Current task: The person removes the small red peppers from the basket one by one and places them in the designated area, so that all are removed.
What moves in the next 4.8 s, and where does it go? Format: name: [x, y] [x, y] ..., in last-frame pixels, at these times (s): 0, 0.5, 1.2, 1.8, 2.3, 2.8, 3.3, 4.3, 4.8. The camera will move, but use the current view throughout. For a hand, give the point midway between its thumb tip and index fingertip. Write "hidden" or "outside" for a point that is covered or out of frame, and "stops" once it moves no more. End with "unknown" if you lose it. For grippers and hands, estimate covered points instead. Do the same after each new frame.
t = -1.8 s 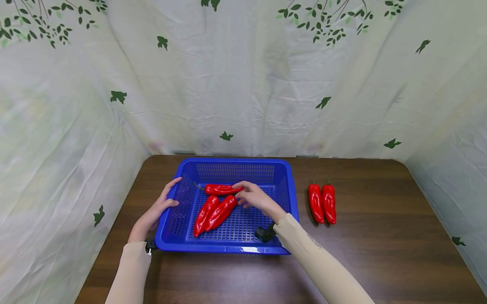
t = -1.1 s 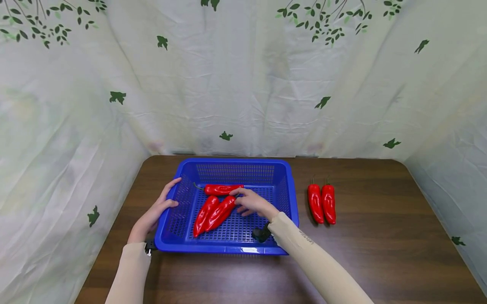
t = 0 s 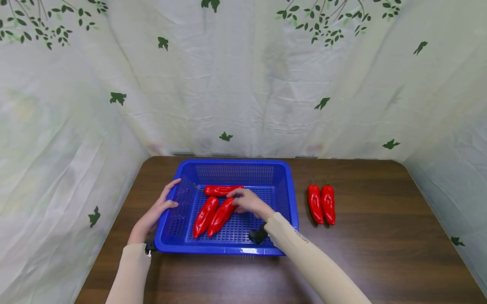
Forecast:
red pepper: [221, 216] [228, 215] [235, 211] [235, 209] [238, 205] [243, 200] [255, 195] [281, 193] [294, 195]
right hand: [223, 201] [223, 199] [223, 195] [222, 191] [226, 186] [231, 181] [243, 175] [270, 172] [283, 172]

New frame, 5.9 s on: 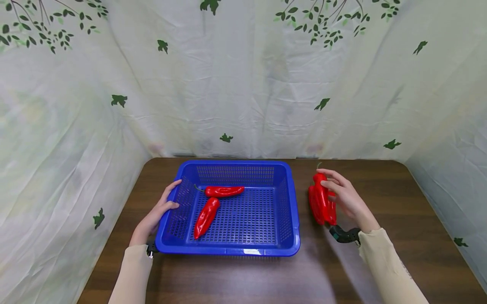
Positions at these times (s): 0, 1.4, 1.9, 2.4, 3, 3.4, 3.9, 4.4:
red pepper: [323, 198] [346, 203] [346, 205] [345, 206] [343, 205] stops
right hand: [312, 175] [338, 184] [338, 186] [337, 186] [335, 186] [334, 187] [341, 184] [335, 176]

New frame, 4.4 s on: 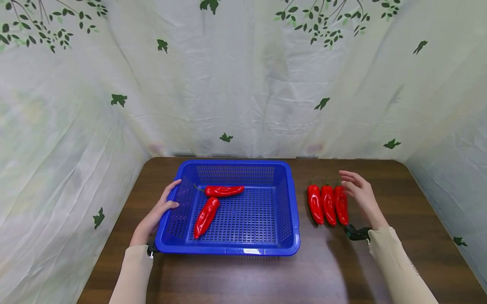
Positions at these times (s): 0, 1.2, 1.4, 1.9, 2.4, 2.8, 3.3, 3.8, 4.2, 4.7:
right hand: [335, 175] [289, 172] [281, 173] [262, 176] [244, 180] [232, 183] [224, 187] [217, 193] [213, 199] [209, 204]

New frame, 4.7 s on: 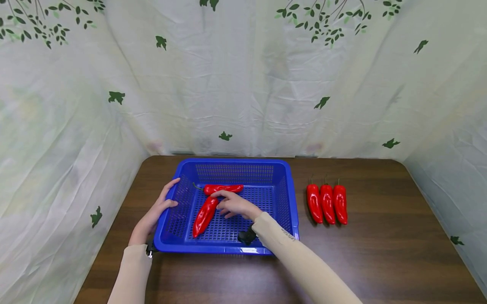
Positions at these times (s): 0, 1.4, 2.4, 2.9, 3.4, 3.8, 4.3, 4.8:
red pepper: [205, 216] [210, 220] [219, 215] [217, 209] [225, 202] [233, 195] [245, 190] [257, 187]
right hand: [207, 203] [203, 207] [206, 208] [205, 203] [212, 194] [220, 187] [233, 181] [246, 176]

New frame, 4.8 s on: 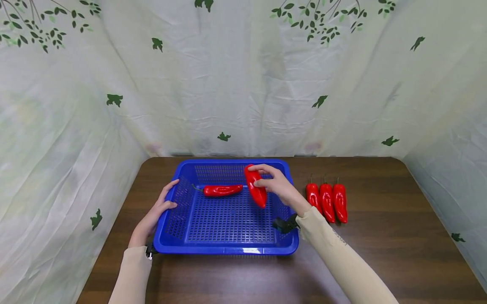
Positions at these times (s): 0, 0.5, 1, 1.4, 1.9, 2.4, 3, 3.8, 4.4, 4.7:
red pepper: [256, 187] [268, 187] [283, 185] [297, 183] [313, 183] [327, 185] [341, 186] [355, 191] [357, 198] [357, 202]
right hand: [245, 177] [258, 175] [273, 173] [288, 170] [304, 170] [318, 172] [333, 175] [348, 179] [350, 185] [349, 188]

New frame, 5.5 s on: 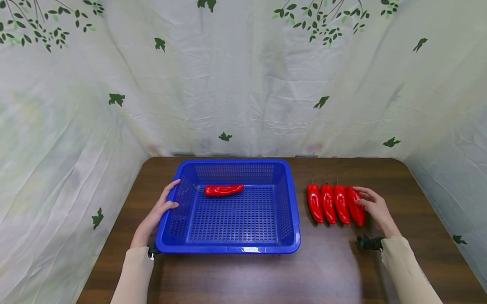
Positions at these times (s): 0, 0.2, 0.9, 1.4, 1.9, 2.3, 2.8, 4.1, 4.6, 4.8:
right hand: [349, 192] [350, 191] [353, 184] [340, 177] [323, 172] [304, 169] [284, 169] [238, 176] [230, 177] [229, 178]

